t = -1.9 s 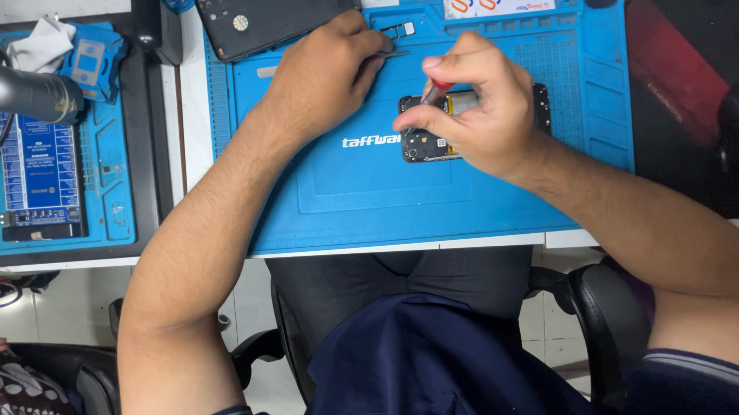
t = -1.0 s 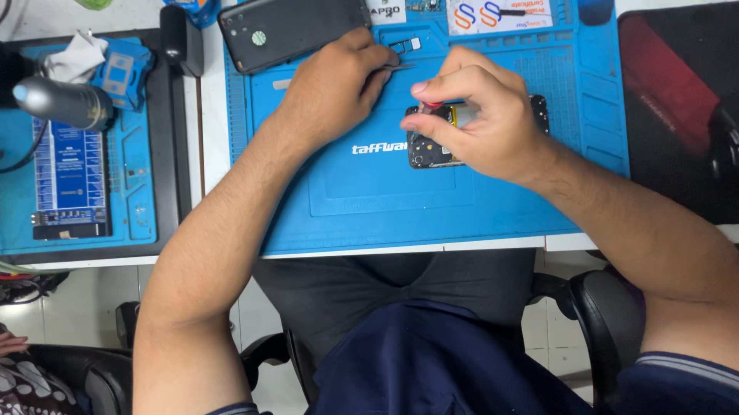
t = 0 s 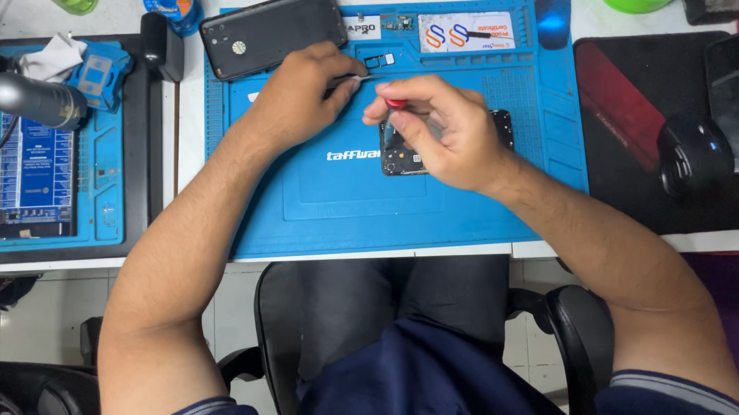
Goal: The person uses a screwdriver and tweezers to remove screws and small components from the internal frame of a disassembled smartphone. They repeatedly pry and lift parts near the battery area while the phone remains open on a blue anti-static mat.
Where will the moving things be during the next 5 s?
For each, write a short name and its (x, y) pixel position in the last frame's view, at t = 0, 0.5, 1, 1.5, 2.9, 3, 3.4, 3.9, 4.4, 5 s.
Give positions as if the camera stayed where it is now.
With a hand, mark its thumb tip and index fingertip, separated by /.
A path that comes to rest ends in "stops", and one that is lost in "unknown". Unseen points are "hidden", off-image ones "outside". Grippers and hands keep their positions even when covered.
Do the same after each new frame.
red-capped precision screwdriver: (393, 115) (397, 116) (414, 117) (409, 113) (402, 113) (404, 114) (408, 112) (405, 106) (410, 109) (403, 109)
metal tweezers: (353, 78) (362, 91) (364, 94) (366, 97) (372, 97) (373, 95) (353, 66) (349, 87) (349, 91) (351, 96)
left hand: (354, 85)/(363, 72) (352, 103)/(367, 80) (343, 98)/(361, 79) (389, 176)/(389, 111) (391, 175)/(394, 109) (392, 176)/(393, 109) (345, 83)/(362, 44) (339, 97)/(356, 77) (344, 103)/(356, 82) (343, 107)/(357, 87)
right hand: (389, 121)/(382, 97) (384, 131)/(393, 101) (412, 121)/(414, 96) (405, 115)/(408, 92) (391, 128)/(396, 91) (391, 121)/(393, 91) (395, 132)/(407, 94) (407, 116)/(404, 80) (399, 131)/(412, 89) (408, 110)/(400, 82)

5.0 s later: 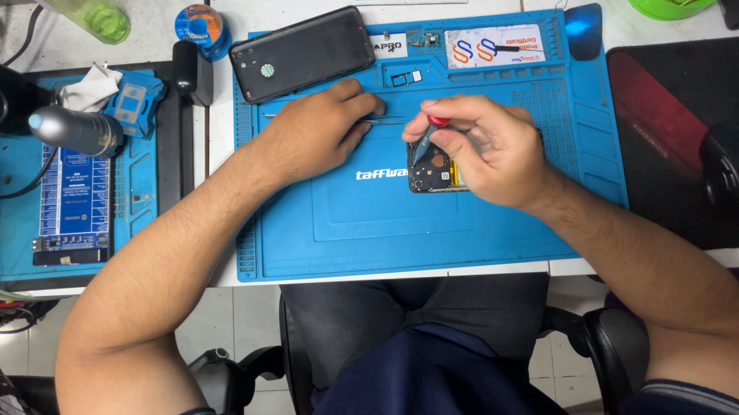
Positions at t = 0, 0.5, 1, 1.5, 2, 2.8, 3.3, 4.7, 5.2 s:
metal tweezers: (372, 119) (371, 119) (372, 126) (373, 129) (372, 134) (374, 154) (374, 155) (383, 161) (380, 160)
left hand: (364, 130)/(377, 110) (366, 131)/(380, 112) (369, 135)/(382, 119) (368, 139)/(382, 123) (373, 151)/(389, 135) (375, 171)/(391, 157) stops
right hand: (433, 138)/(426, 111) (422, 147)/(432, 117) (420, 154)/(432, 124) (438, 142)/(426, 114) (441, 134)/(434, 109) (429, 138)/(432, 109) (432, 137)/(436, 108) (435, 136)/(441, 107) (430, 141)/(433, 112)

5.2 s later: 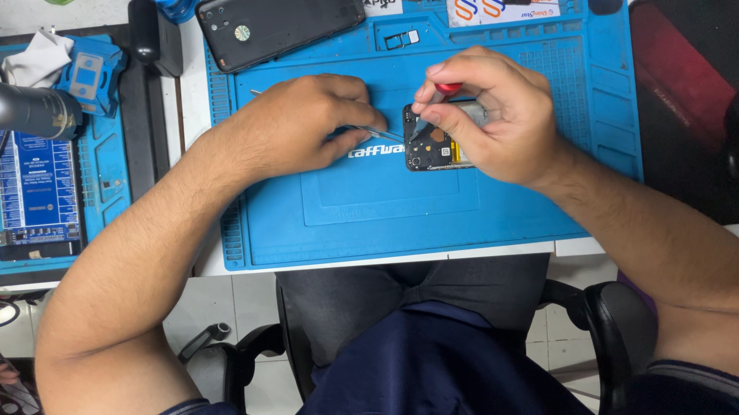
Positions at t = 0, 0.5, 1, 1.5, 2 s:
red-capped precision screwdriver: (433, 106) (435, 104) (444, 94) (474, 34) (439, 88)
metal tweezers: (369, 131) (371, 133) (371, 128) (372, 106) (373, 82)
left hand: (364, 144)/(384, 129) (367, 143)/(385, 130) (365, 136)/(383, 125) (332, 39)/(347, 23) (358, 93)/(374, 73)
right hand: (427, 110)/(432, 77) (430, 107)/(438, 73) (446, 95)/(460, 53) (473, 28)/(498, 3) (437, 88)/(445, 49)

